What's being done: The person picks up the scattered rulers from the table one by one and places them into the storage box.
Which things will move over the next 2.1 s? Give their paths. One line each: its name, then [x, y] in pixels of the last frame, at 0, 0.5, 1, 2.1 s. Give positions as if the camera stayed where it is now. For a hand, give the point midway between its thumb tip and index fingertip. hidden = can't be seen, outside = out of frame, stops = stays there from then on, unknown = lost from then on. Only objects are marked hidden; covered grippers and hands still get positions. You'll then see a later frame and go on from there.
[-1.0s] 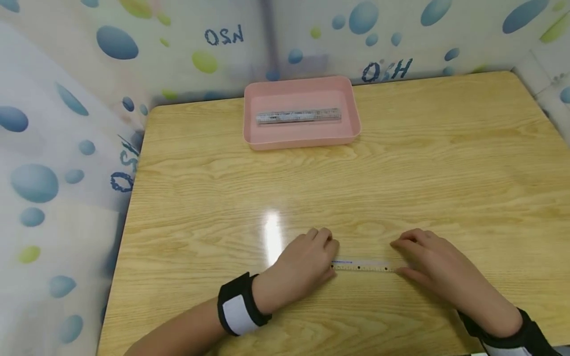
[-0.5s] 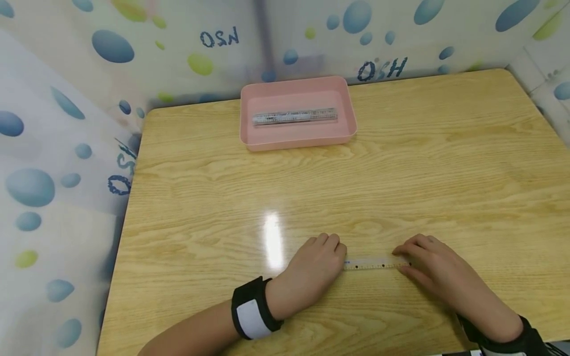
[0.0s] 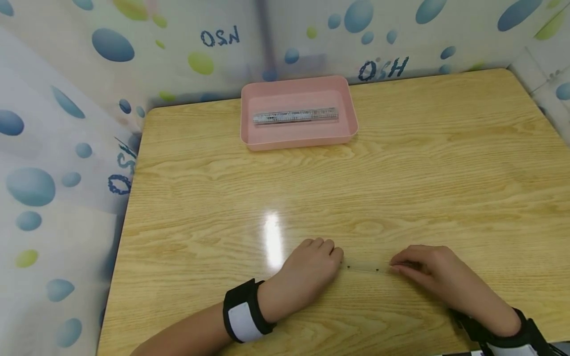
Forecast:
clear plastic ruler: [367, 267] [345, 245] [315, 188] [293, 116]
left hand: [326, 262] [308, 246] [286, 191] [269, 118]
right hand: [389, 269] [362, 247] [334, 190] [305, 114]

